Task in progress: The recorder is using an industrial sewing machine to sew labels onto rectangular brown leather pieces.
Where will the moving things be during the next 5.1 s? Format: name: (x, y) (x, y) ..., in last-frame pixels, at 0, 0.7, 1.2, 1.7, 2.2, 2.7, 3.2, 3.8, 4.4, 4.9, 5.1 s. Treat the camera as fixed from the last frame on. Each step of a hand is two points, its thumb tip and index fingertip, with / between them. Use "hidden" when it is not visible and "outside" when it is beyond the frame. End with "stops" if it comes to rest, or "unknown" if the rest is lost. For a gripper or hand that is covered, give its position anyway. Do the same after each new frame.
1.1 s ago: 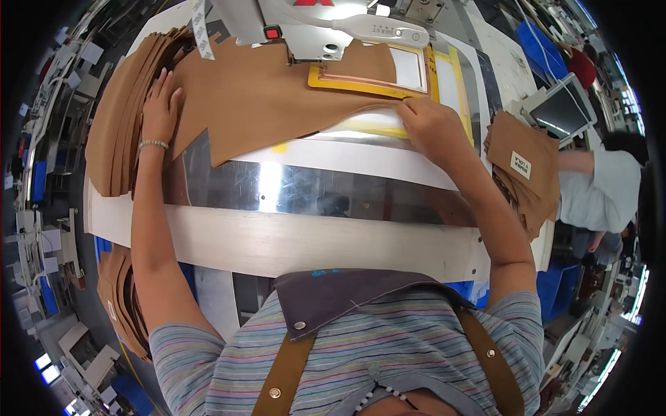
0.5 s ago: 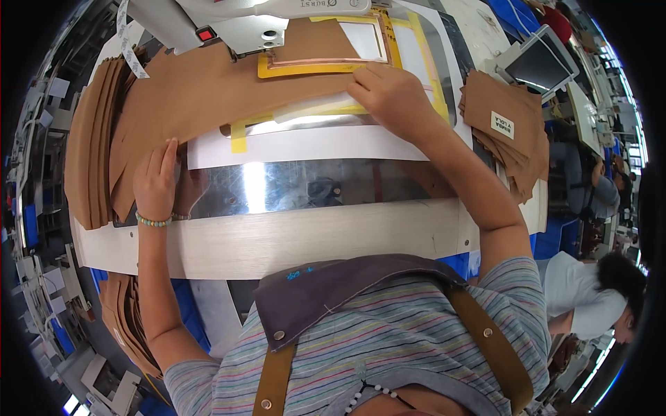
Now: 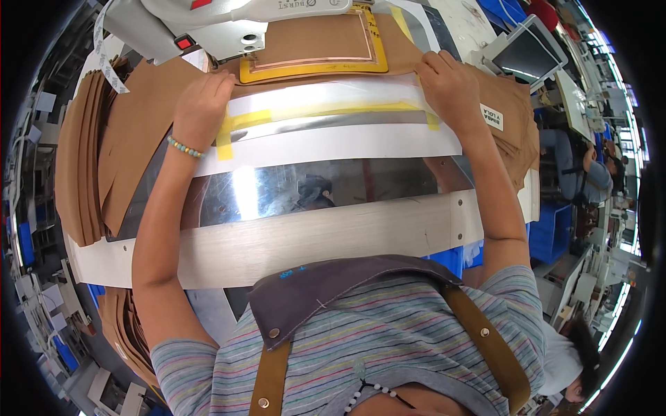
translucent white strip: hidden hidden hidden hidden (415, 60) (314, 98) (345, 116) (325, 109) stops
translucent white strip: hidden hidden hidden hidden hidden hidden hidden (419, 55) (326, 102) (339, 99) (339, 99)
left hand: (222, 93)/(229, 79) (207, 87)/(212, 77) (231, 106)/(231, 76) (232, 111)/(231, 89) (266, 136)/(277, 105) (241, 115)/(248, 99) (271, 141)/(288, 111) (254, 120)/(263, 93) (227, 106)/(221, 79) (222, 115)/(217, 83) (220, 115)/(216, 86)
right hand: (427, 74)/(424, 72) (404, 66)/(396, 59) (394, 71)/(396, 45) (422, 111)/(416, 96) (445, 72)/(438, 68) (365, 106)/(356, 103) (420, 111)/(424, 105) (443, 69)/(440, 59) (384, 112)/(377, 101) (404, 99)/(410, 71) (412, 98)/(413, 73)

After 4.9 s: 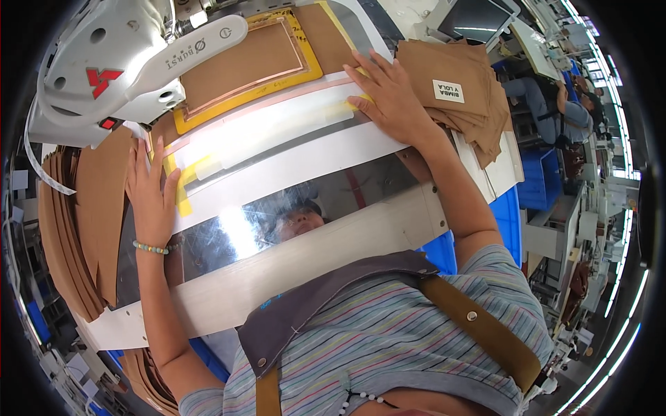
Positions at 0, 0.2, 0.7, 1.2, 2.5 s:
left hand: (175, 169)/(161, 139) (173, 169)/(162, 141) (177, 169)/(162, 140) (180, 168)/(164, 145) (142, 166)/(131, 148)
right hand: (351, 101)/(351, 68) (358, 97)/(354, 70) (362, 99)/(351, 74) (358, 98)/(348, 75) (499, 223)/(498, 219)

